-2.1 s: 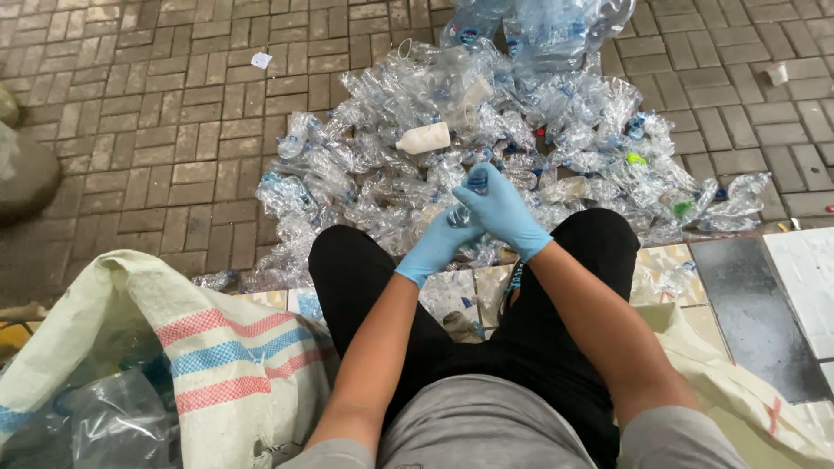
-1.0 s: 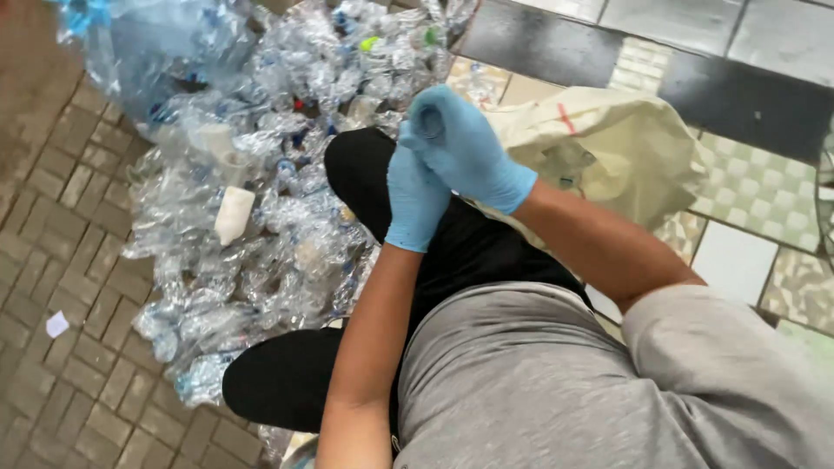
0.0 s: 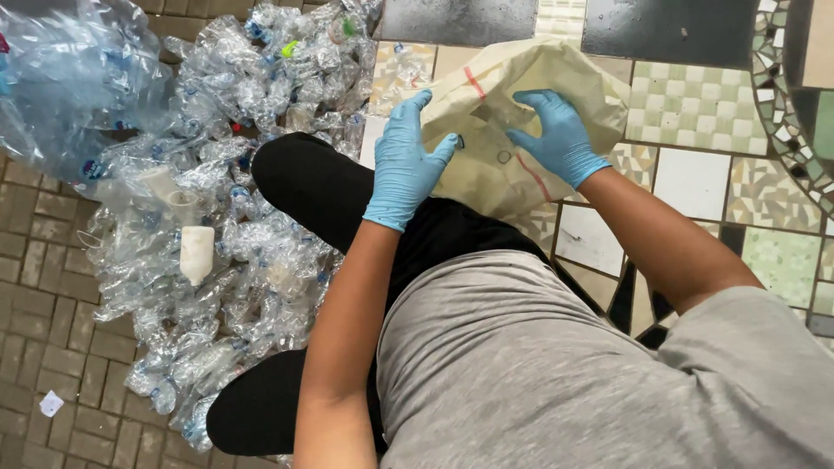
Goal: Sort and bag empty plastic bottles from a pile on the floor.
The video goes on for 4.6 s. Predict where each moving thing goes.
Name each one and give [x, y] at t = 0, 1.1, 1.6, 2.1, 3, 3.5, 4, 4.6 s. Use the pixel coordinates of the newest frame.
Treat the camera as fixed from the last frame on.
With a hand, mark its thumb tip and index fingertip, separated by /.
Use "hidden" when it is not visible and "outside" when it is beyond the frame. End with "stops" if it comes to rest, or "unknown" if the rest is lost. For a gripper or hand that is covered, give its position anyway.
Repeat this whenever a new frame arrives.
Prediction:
clear plastic bottle with blue neck ring: hidden hidden hidden [330, 236] [254, 273] [284, 272] [285, 272] [299, 266]
left hand: [454, 140]/[431, 91] [322, 223]/[284, 225] [285, 262]/[255, 267] [308, 256]/[283, 257] [287, 277]/[248, 269] [303, 311]/[282, 272] [326, 313]/[320, 257] [334, 301]/[321, 252]
right hand: [507, 132]/[518, 95] [307, 158]/[280, 147] [260, 231]/[243, 229] [333, 225]/[333, 230] [239, 261]/[213, 250] [265, 278]/[240, 268] [248, 268]/[226, 277] [254, 246]/[249, 273]

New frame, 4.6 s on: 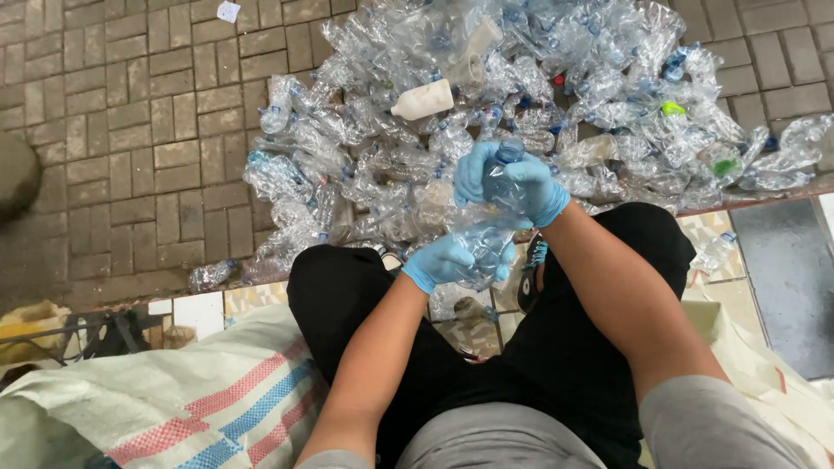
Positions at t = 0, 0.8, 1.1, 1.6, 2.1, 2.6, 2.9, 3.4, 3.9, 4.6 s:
clear plastic bottle with blue neck ring: [495, 215] [482, 177] [464, 179] [472, 214] [500, 229] [484, 170] [467, 174] [495, 226] [503, 187] [483, 181]
left hand: [470, 260]/[509, 220] [509, 210]/[487, 191] [494, 211]/[484, 201] [487, 261]/[499, 256] [457, 250]/[523, 259] [508, 202]/[478, 175] [488, 197]/[470, 188] [493, 252]/[528, 272] [519, 218]/[521, 196] [516, 219]/[503, 202]
right hand: [509, 174]/[470, 173] [455, 144]/[467, 148] [440, 159]/[463, 154] [499, 145]/[446, 173] [501, 155]/[469, 186] [472, 121]/[468, 147] [442, 145]/[455, 149] [501, 168]/[455, 196] [479, 130]/[478, 151] [448, 152]/[465, 158]

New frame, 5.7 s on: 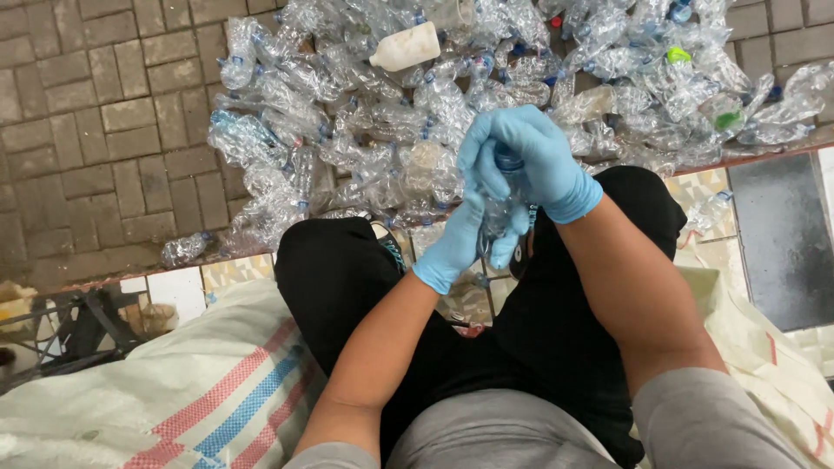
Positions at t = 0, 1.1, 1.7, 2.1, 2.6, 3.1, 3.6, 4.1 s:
clear plastic bottle with blue neck ring: [503, 206] [473, 173] [819, 331] outside hidden hidden hidden hidden
pale yellow woven sack with thin red stripe: [756, 352] [756, 352] [756, 352] [756, 352] [737, 401] [721, 362] stops
left hand: [472, 199]/[499, 194] [456, 153]/[484, 171] [786, 337]/[777, 326] [760, 437]/[764, 408] [721, 349]/[757, 317] [735, 319]/[783, 294] [484, 149]/[479, 113] [412, 138]/[391, 95]
right hand: [496, 133]/[466, 165] [458, 121]/[460, 139] [833, 307]/outside outside [752, 427]/[785, 411] [776, 414]/[803, 398] [542, 202]/[546, 169] [458, 170]/[466, 168]

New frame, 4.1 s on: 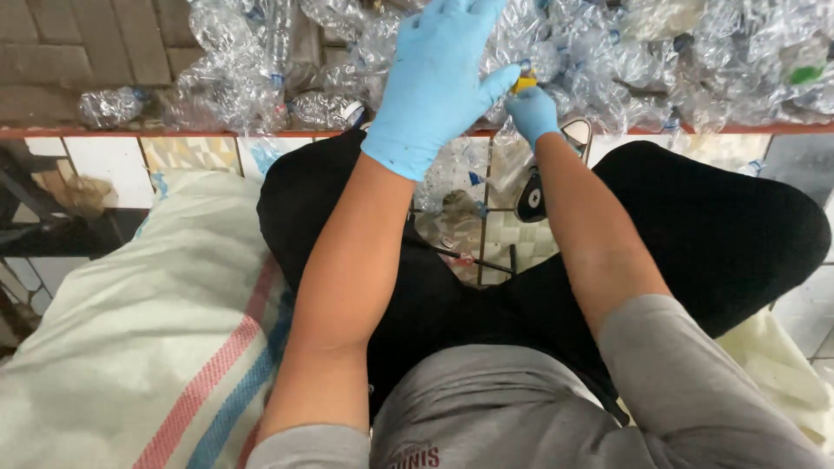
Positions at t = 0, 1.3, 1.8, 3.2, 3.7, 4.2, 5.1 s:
clear plastic bottle with blue neck ring: hidden [606, 62] [637, 241] [568, 107] [601, 255] [588, 154] [564, 177]
left hand: [516, 73]/outside [599, 183]/[573, 99] [549, 342]/[644, 299] [574, 161]/[535, 128] [563, 281]/[586, 275] [615, 215]/[577, 128] [578, 228]/[542, 195]
right hand: [510, 101]/[518, 99] [623, 53]/outside [818, 160]/[625, 97] [559, 23]/[589, 12] [729, 221]/[603, 200] [626, 60]/[605, 69] [607, 143]/[547, 111]

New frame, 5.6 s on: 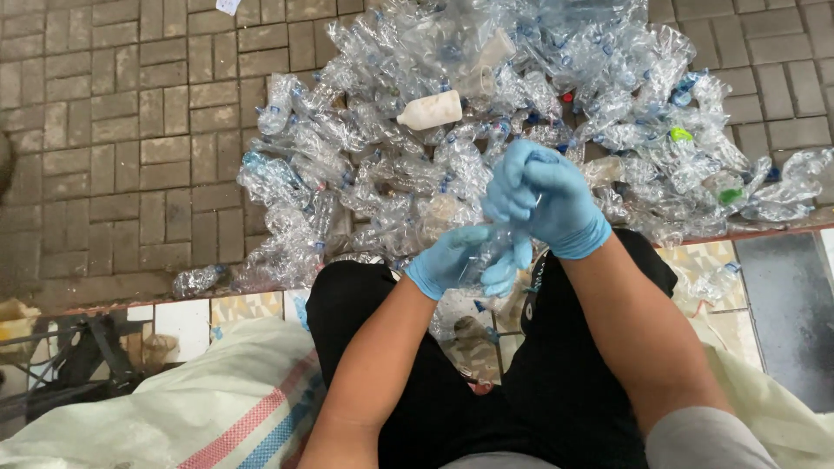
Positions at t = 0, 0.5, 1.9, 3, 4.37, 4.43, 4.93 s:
clear plastic bottle with blue neck ring: [500, 237] [494, 234] [467, 178] [794, 393] hidden hidden hidden
pale yellow woven sack with thin red stripe: [756, 417] [756, 417] [756, 417] [765, 390] [723, 406] stops
left hand: [486, 226]/[518, 252] [466, 237]/[496, 275] [455, 176]/[475, 167] [802, 323]/[803, 323] [485, 131]/[486, 103] unknown
right hand: [535, 173]/[516, 184] [523, 242]/[489, 195] [448, 171]/[457, 146] [786, 371]/outside [693, 194]/[753, 147] unknown

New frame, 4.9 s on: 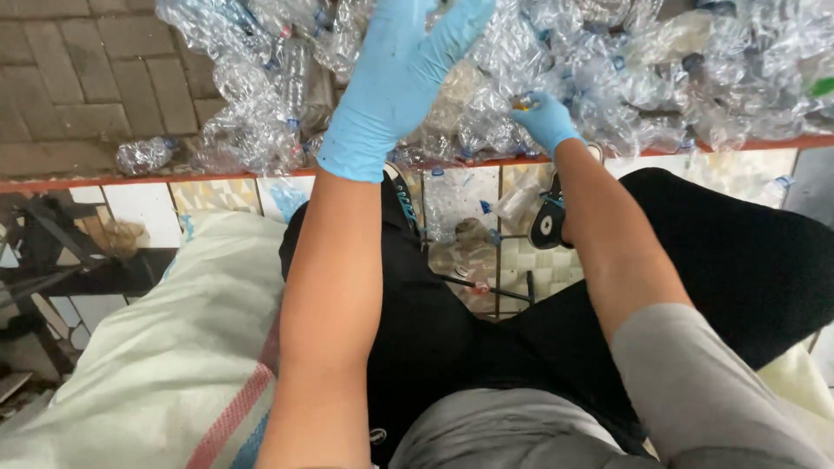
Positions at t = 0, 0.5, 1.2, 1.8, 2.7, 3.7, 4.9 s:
clear plastic bottle with blue neck ring: hidden [514, 58] [577, 46] outside [632, 147] [650, 146] [604, 128]
right hand: [512, 115]/[524, 106] [512, 90]/[508, 85] [620, 33]/[607, 35] [622, 72]/outside [761, 136]/outside [738, 72]/[643, 53] [626, 21]/[593, 26]

